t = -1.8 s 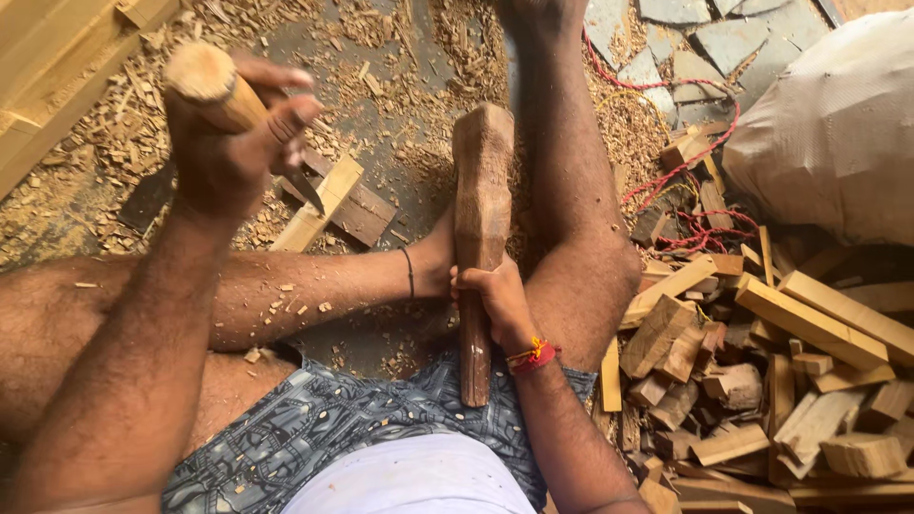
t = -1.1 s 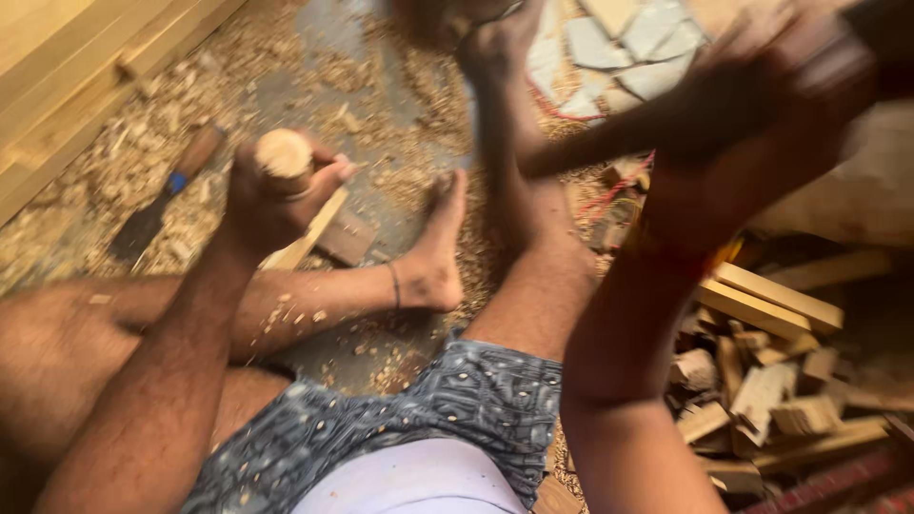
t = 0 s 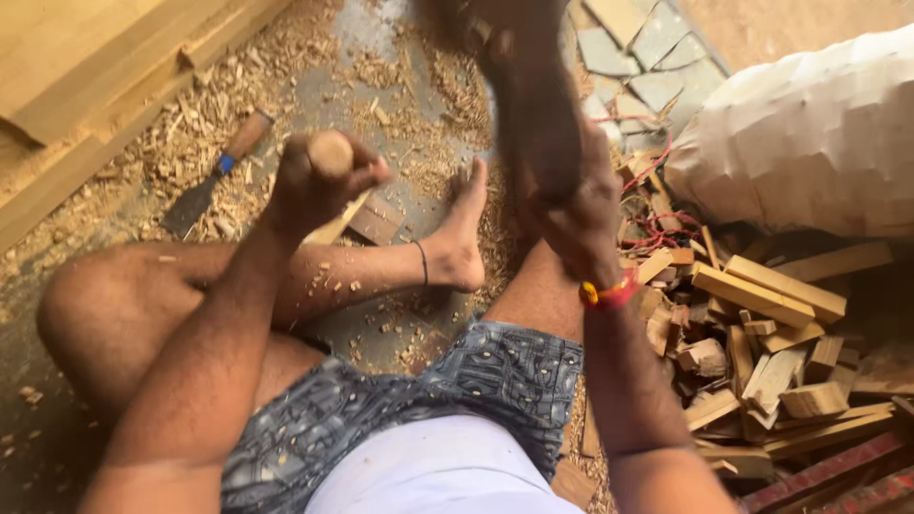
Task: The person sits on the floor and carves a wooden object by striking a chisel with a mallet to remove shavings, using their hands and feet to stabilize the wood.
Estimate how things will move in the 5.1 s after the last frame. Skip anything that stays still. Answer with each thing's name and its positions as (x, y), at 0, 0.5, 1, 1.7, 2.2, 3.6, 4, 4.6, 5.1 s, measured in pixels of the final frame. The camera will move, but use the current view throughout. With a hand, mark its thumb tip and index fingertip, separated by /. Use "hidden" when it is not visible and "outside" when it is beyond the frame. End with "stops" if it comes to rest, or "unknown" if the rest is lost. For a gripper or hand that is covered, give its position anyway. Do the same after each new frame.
chisel with round pale wooden handle: (331, 168) (264, 96) (361, 132) (384, 135) (367, 124) (385, 125) (356, 161) (416, 88) (343, 90)
dark wooden mallet: (536, 100) (481, 233) (481, 232) (537, 195) (744, 71) (784, 46) (559, 113) (479, 218) (471, 224)
left hand: (385, 168)/(376, 165) (296, 78)/(284, 85) (419, 135)/(400, 109) (437, 162)/(428, 133) (417, 141)/(402, 116) (435, 129)/(414, 120) (415, 154)/(398, 148) (453, 98)/(418, 69) (395, 64)/(389, 51)
right hand: (534, 193)/(549, 136) (464, 272)/(463, 266) (464, 272)/(464, 263) (502, 258)/(510, 227) (707, 109)/(767, 59) (755, 82)/(840, 18) (520, 190)/(540, 148) (462, 265)/(460, 257) (458, 268)/(457, 261)

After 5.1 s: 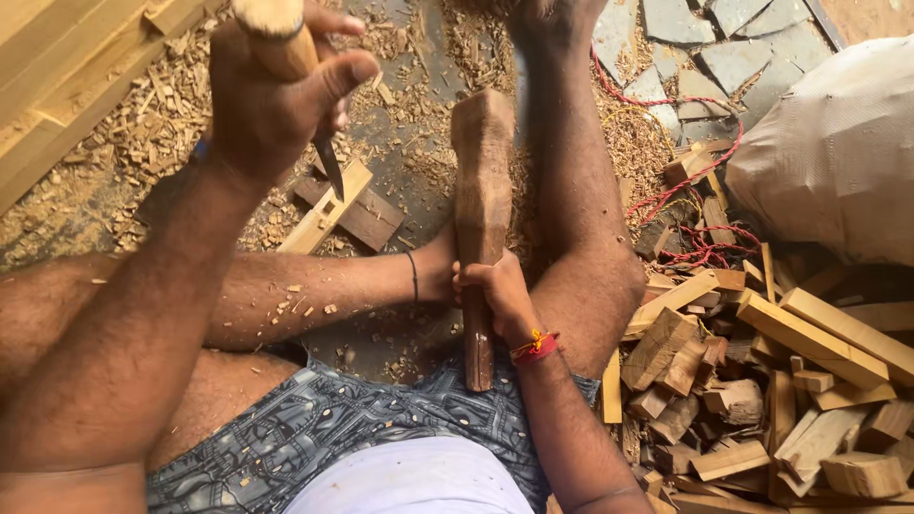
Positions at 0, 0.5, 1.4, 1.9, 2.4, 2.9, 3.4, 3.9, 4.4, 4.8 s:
chisel with round pale wooden handle: (300, 83) (321, 115) (340, 102) (340, 140) (360, 128) (364, 110) (358, 125) (404, 68) (374, 108) (389, 95)
dark wooden mallet: (483, 224) (491, 224) (842, 233) (456, 123) outside outside (539, 81) (512, 171) (461, 195) (473, 197)
left hand: (366, 50)/(363, 28) (392, 122)/(373, 85) (412, 121)/(394, 86) (410, 153)/(385, 116) (422, 137)/(407, 121) (426, 120)/(402, 111) (418, 126)/(396, 132) (418, 75)/(409, 72) (422, 114)/(418, 102) (428, 107)/(412, 103)
right hand: (462, 275)/(463, 265) (471, 269)/(469, 263) (672, 223)/(709, 182) (527, 178)/(552, 129) outside (775, 113)/(852, 52) (558, 165)/(586, 111) (486, 229)/(483, 222) (451, 256)/(448, 240) (460, 254)/(458, 238)

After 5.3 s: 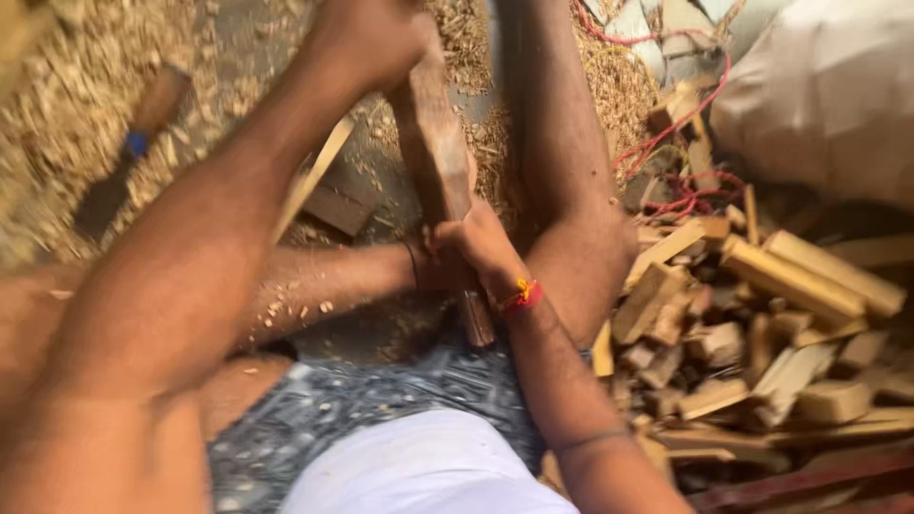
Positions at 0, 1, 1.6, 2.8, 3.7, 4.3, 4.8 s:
chisel with round pale wooden handle: hidden hidden (158, 53) (272, 85) (230, 135) (237, 139) (260, 143)
dark wooden mallet: (440, 171) (463, 168) (438, 176) (641, 41) outside outside (521, 46)
left hand: (415, 38)/(411, 32) outside/(393, 6) outside/(219, 4) (359, 88)/(327, 64) (323, 114)/(305, 110) (320, 122)/(309, 116) (338, 147)/(326, 127)
right hand: (436, 234)/(429, 214) (449, 229)/(446, 214) (430, 243)/(428, 207) (538, 172)/(561, 116) outside outside (489, 158)/(535, 43)

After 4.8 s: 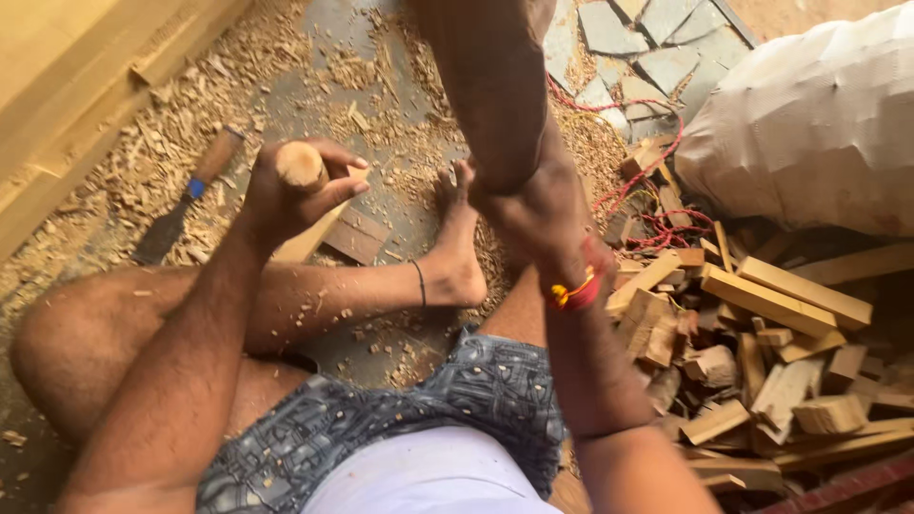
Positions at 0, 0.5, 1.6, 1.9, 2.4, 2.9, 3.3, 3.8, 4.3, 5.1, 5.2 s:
chisel with round pale wooden handle: (304, 181) (314, 187) (329, 102) (326, 92) (394, 102) (374, 111) (387, 118) (387, 108) (418, 54) (314, 139) (321, 133)
dark wooden mallet: (500, 100) (452, 204) (443, 206) (442, 199) (761, 66) outside (468, 86) (510, 93) (473, 202) (463, 204) (465, 201)
left hand: (363, 185)/(355, 170) (366, 163)/(361, 159) (389, 97)/(378, 85) (393, 87)/(372, 82) (439, 121)/(420, 83) (423, 135)/(407, 108) (426, 129)/(414, 111) (418, 136)/(403, 119) (425, 63)/(420, 69) (364, 112)/(353, 112) (355, 93)/(341, 89)
right hand: (482, 182)/(509, 97) (444, 254)/(443, 232) (445, 255)/(442, 233) (443, 255)/(443, 234) (672, 83)/(741, 24) outside (537, 107)/(543, 50) (579, 159)/(585, 132) (464, 252)/(459, 249) (454, 250)/(451, 248) (456, 249)/(454, 248)

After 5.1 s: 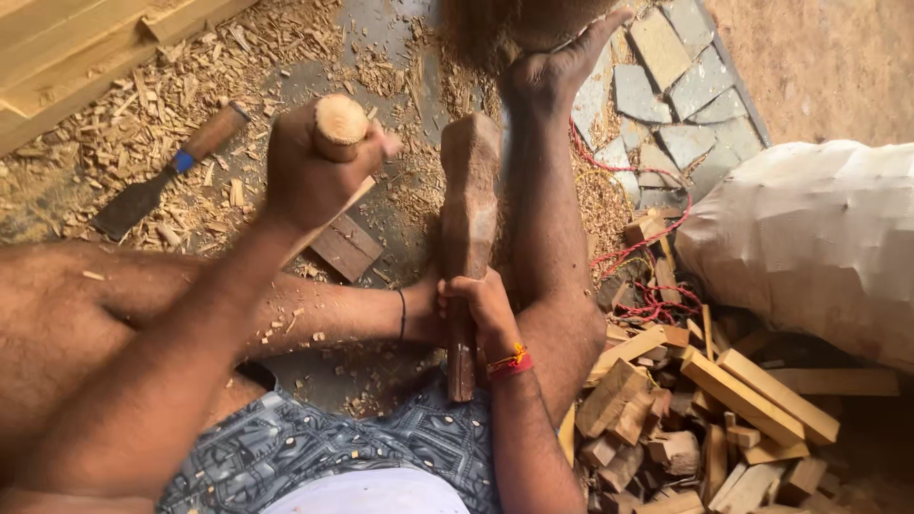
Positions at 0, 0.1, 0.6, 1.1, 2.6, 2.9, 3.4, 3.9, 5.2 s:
chisel with round pale wooden handle: (336, 148) (345, 147) (356, 99) (444, 173) (405, 119) (407, 113) (351, 157) (348, 178) (259, 144)
dark wooden mallet: (468, 240) (471, 237) (467, 237) (473, 247) (908, 213) (509, 133) (736, 199) (590, 216) (455, 259)
left hand: (394, 133)/(383, 130) (391, 114)/(378, 106) (430, 119)/(418, 84) (470, 214)/(464, 186) (445, 152)/(429, 128) (442, 146)/(426, 132) (404, 190)/(392, 171) (397, 214)/(387, 192) (322, 116)/(310, 114)
right hand: (449, 285)/(447, 282) (452, 284)/(449, 282) (446, 283)/(447, 281) (457, 281)/(454, 279) outside (548, 168)/(591, 103) (611, 284)/(651, 251) (558, 245)/(587, 209) (442, 301)/(441, 296)

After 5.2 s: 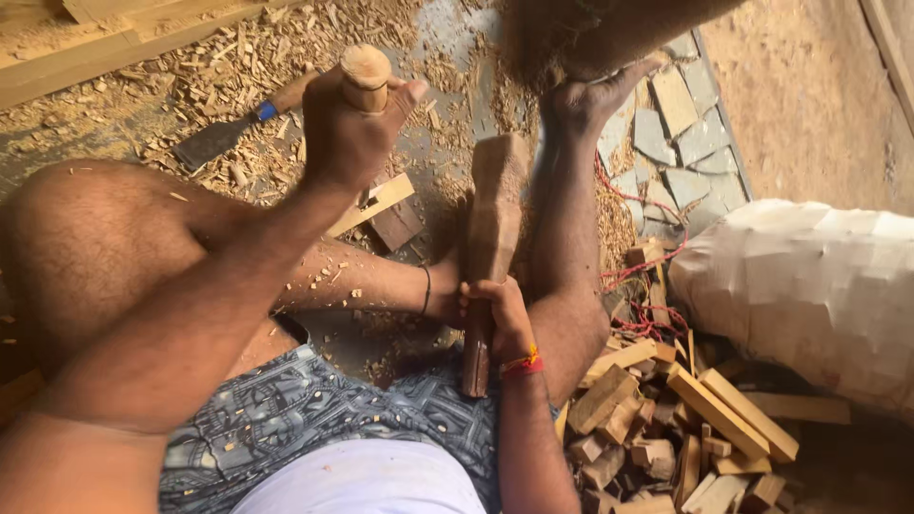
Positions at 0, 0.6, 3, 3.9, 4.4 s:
chisel with round pale wooden handle: (364, 109) (447, 129) (451, 154) (432, 125) (455, 130)
dark wooden mallet: (490, 250) (492, 251) (667, 245) (801, 324) hidden
left hand: (426, 95)/(412, 93) (498, 175)/(493, 138) (499, 194)/(486, 157) (491, 154)/(476, 131) (503, 171)/(490, 137)
right hand: (472, 286)/(471, 282) (471, 288)/(471, 282) (603, 144)/(687, 70) (806, 321)/outside unknown

